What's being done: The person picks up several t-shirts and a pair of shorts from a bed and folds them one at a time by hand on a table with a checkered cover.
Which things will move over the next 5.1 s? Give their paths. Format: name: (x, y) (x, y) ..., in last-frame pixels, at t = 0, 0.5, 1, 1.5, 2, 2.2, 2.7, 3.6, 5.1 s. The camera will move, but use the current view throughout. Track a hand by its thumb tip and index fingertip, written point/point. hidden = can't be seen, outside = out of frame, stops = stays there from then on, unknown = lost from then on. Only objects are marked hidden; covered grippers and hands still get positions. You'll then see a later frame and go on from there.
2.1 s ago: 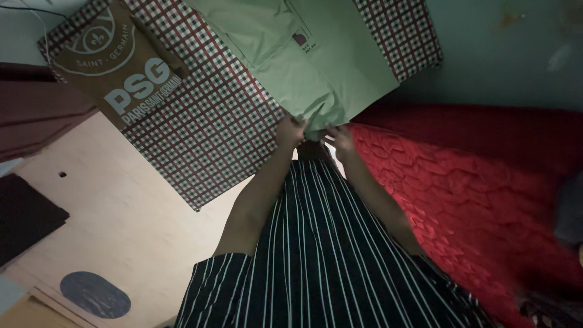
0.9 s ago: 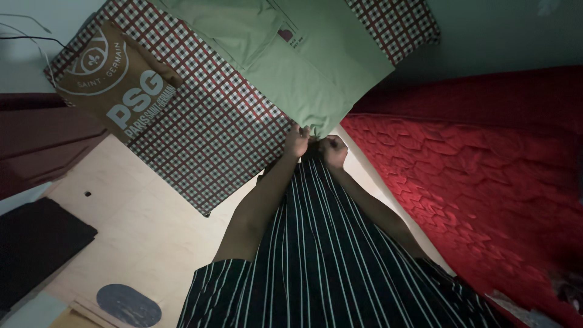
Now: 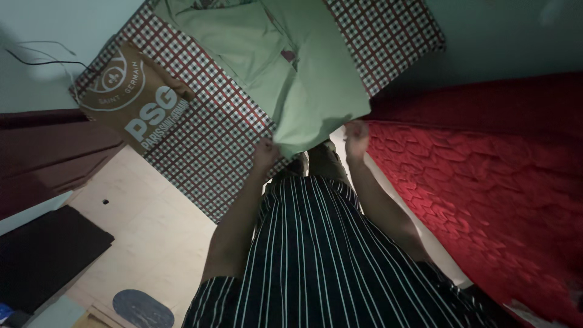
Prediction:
light green t-shirt: (290, 56) (279, 56) (289, 44) (281, 32) (283, 29) (285, 31) (279, 11) (272, 59) (255, 42)
left hand: (280, 146)/(275, 143) (288, 156)/(282, 155) (283, 33)/(274, 33) outside outside outside outside (199, 43)/(198, 30) (247, 8)/outside
right hand: (349, 126)/(351, 120) (361, 104)/(363, 101) (378, 103)/(381, 100) (378, 94)/(382, 90) (372, 98)/(374, 98) (372, 94)/(374, 91) (372, 97)/(367, 90) (358, 137)/(353, 135) (288, 42)/(295, 39)

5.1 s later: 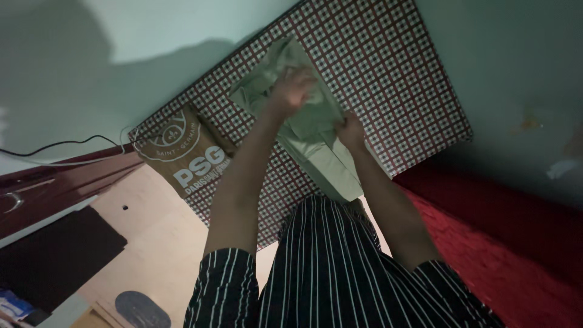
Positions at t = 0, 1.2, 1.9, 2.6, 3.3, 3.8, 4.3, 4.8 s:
light green t-shirt: (305, 123) (315, 133) (330, 152) (313, 147) (316, 153) (315, 152) (310, 144) (336, 190)
left hand: (306, 101)/(314, 84) (343, 219)/(332, 210) (354, 226)/(348, 226) (312, 197)/(308, 194) (324, 219)/(323, 218) (278, 168)/(269, 160) (312, 182)/(301, 180) (301, 207)/(292, 204)
right hand: (333, 122)/(340, 119) (378, 181)/(381, 180) (390, 202)/(392, 198) (372, 167)/(372, 162) (379, 184)/(382, 172) (342, 120)/(343, 115) (346, 154)/(351, 140) (366, 170)/(365, 153)

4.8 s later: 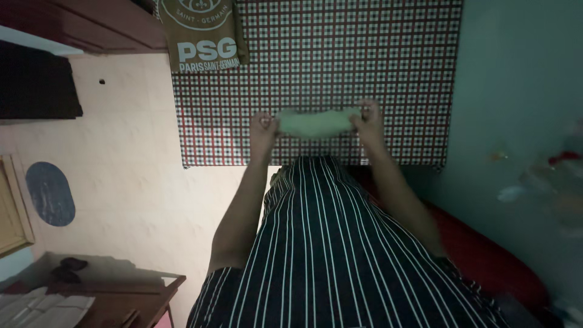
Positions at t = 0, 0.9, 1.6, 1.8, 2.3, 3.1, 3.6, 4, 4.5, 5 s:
light green t-shirt: (317, 123) (315, 115) (302, 121) (301, 122) (317, 106) (304, 115) (243, 79) (201, 32) stops
left hand: (278, 121)/(271, 116) (298, 131)/(292, 125) (311, 160)/(309, 145) (323, 161)/(319, 138) (315, 149)/(306, 142) (290, 132)/(275, 123) (209, 94)/(199, 81) (162, 69)/(148, 54) (224, 110)/(223, 102) (293, 185)/(302, 174)
right hand: (352, 117)/(359, 104) (335, 129)/(338, 125) (308, 100)/(311, 74) (309, 96)/(312, 80) (351, 134)/(352, 136) (319, 118)/(327, 107) (253, 80)/(259, 68) (256, 49)/(262, 42) (278, 110)/(282, 103) (327, 189)/(329, 180)

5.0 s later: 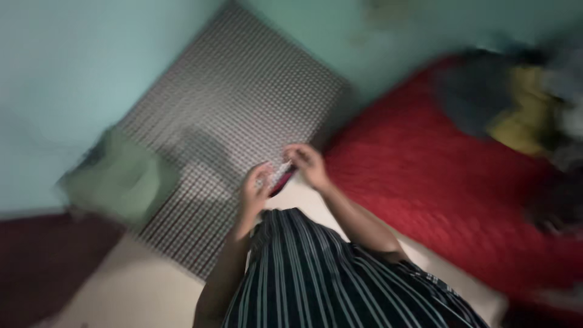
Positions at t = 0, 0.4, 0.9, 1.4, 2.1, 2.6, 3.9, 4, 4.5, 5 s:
light grey drawstring shorts: hidden hidden hidden hidden outside outside outside outside outside (447, 305)
left hand: (271, 175)/(269, 163) (382, 205)/(386, 198) (492, 246)/(502, 246) (573, 301)/(582, 306) outside outside outside outside outside outside
right hand: (293, 153)/(288, 148) (427, 210)/(427, 202) (515, 263)/(516, 255) outside outside outside outside outside outside (512, 286)/(508, 279)

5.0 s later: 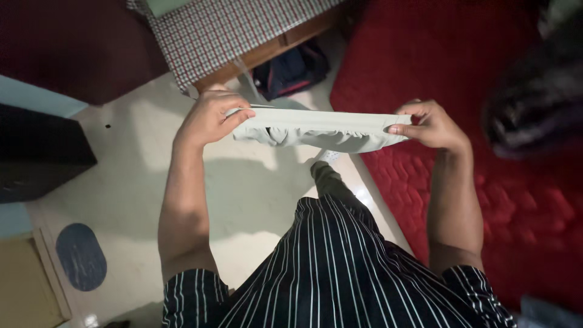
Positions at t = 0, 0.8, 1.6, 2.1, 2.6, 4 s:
light grey drawstring shorts: (319, 129) outside outside outside outside (271, 3)
left hand: (254, 115)/(248, 112) outside (223, 18)/(218, 18) (227, 45)/(221, 44) (224, 57)/(222, 54) (245, 40)/(237, 37)
right hand: (389, 130)/(390, 125) outside outside (283, 4)/(290, 5) outside outside

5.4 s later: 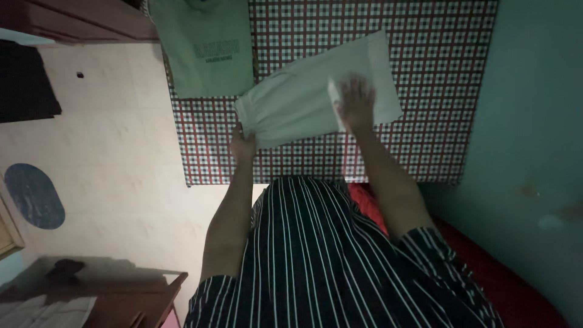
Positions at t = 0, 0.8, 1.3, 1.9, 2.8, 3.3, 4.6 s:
light grey drawstring shorts: (321, 93) (329, 93) (327, 100) (329, 94) (247, 115) (162, 41) (260, 264)
left hand: (254, 133)/(239, 124) (270, 124)/(249, 119) (297, 124)/(285, 103) (313, 119)/(311, 117) (239, 126)/(226, 112) (177, 89)/(145, 70) outside
right hand: (335, 105)/(344, 81) (278, 154)/(284, 118) (334, 121)/(337, 118) (324, 148)/(326, 113) (292, 112)/(287, 102) (259, 67)/(261, 56) outside

